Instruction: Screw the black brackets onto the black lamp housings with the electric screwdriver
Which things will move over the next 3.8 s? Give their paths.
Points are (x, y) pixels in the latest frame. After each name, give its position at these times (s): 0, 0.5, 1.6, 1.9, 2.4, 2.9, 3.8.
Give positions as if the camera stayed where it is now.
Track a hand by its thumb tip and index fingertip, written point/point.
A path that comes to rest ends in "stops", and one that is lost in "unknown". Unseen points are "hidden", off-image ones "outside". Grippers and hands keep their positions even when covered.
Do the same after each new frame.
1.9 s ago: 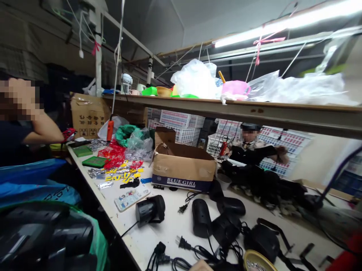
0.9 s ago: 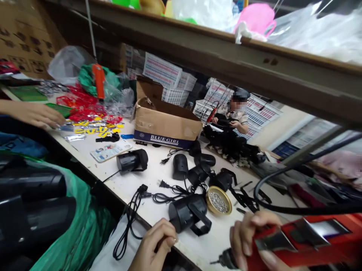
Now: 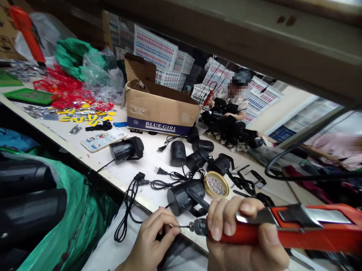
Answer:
orange electric screwdriver: (283, 227) (299, 207) (271, 170) (281, 186) (287, 196) (289, 197) (271, 169)
black lamp housing with bracket: (186, 197) (192, 187) (191, 194) (194, 193) (195, 193) (195, 193) (191, 197)
left hand: (175, 225)/(176, 228) (198, 219)/(194, 189) (182, 206)/(201, 196) (184, 197)/(193, 188) (190, 198)/(197, 194) (188, 197)/(196, 196) (187, 207)/(188, 183)
right hand: (269, 222)/(244, 214) (291, 201)/(267, 196) (236, 159)/(229, 162) (255, 171)/(242, 171) (273, 179)/(254, 178) (276, 180)/(257, 179) (237, 159)/(231, 161)

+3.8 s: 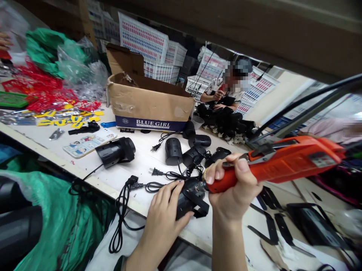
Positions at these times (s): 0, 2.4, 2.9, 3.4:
orange electric screwdriver: (274, 164) hidden hidden (269, 155)
yellow bowl of screws: (214, 179) (214, 179) (217, 190) (215, 187)
left hand: (186, 209)/(185, 183) (181, 211)/(176, 182) (180, 208)/(175, 182) (183, 208)/(168, 192)

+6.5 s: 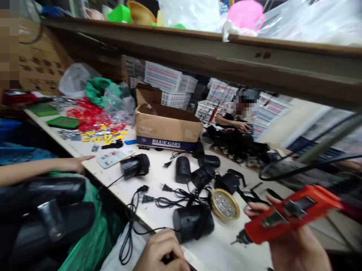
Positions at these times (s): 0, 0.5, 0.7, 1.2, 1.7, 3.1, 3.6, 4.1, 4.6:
orange electric screwdriver: (290, 215) (294, 240) (304, 255) (300, 259) (296, 259) (348, 269) (332, 257) (315, 248) (309, 244)
left hand: (189, 264)/(183, 270) outside (191, 268)/outside (187, 264)/(180, 267) (192, 268)/(187, 269) (189, 232)/(197, 204) (189, 235)/(195, 211) (188, 235)/(193, 212) (189, 235)/(192, 209)
right hand: (298, 216)/(271, 204) (301, 245)/(257, 224) (310, 262)/(260, 233) (305, 266)/(253, 237) outside/(253, 237) outside/(297, 237) (325, 256)/(277, 219) (305, 242)/(262, 209) (300, 238)/(259, 207)

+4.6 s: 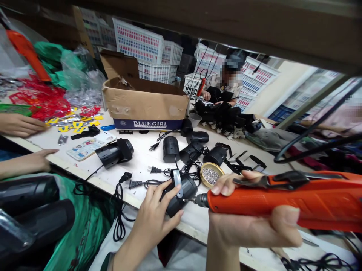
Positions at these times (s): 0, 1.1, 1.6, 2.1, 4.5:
orange electric screwdriver: (286, 200) (275, 179) (262, 165) (250, 153) (301, 148)
black lamp housing with bracket: (180, 193) (181, 195) (180, 196) (179, 195) (134, 159)
left hand: (178, 208)/(179, 186) (178, 207)/(179, 183) (179, 208)/(180, 184) (178, 208)/(181, 185) (132, 170)/(121, 157)
right hand: (285, 203)/(243, 177) (255, 180)/(227, 165) (235, 166)/(215, 157) (215, 157)/(204, 153) unknown

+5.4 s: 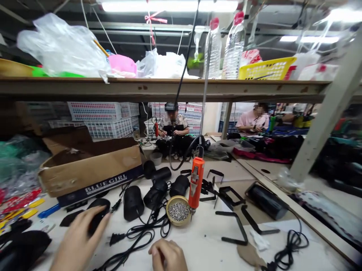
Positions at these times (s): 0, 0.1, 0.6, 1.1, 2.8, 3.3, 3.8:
black lamp housing with bracket: (96, 215) (83, 221) stops
black lamp housing with cord: (134, 202) (135, 202) (135, 197) (126, 191) hidden (120, 242) (139, 244)
black U-shaped bracket: (231, 197) (231, 197) (218, 191) (209, 187) (222, 192) (235, 197) hidden
left hand: (116, 210)/(113, 204) (128, 202)/(123, 196) (139, 195)/(130, 185) (115, 194)/(124, 187) unknown
right hand: (155, 248)/(151, 255) (156, 247)/(151, 255) (219, 187)/(217, 189) (214, 185)/(213, 183) (229, 175)/(227, 179) (257, 181)/(250, 180) unknown

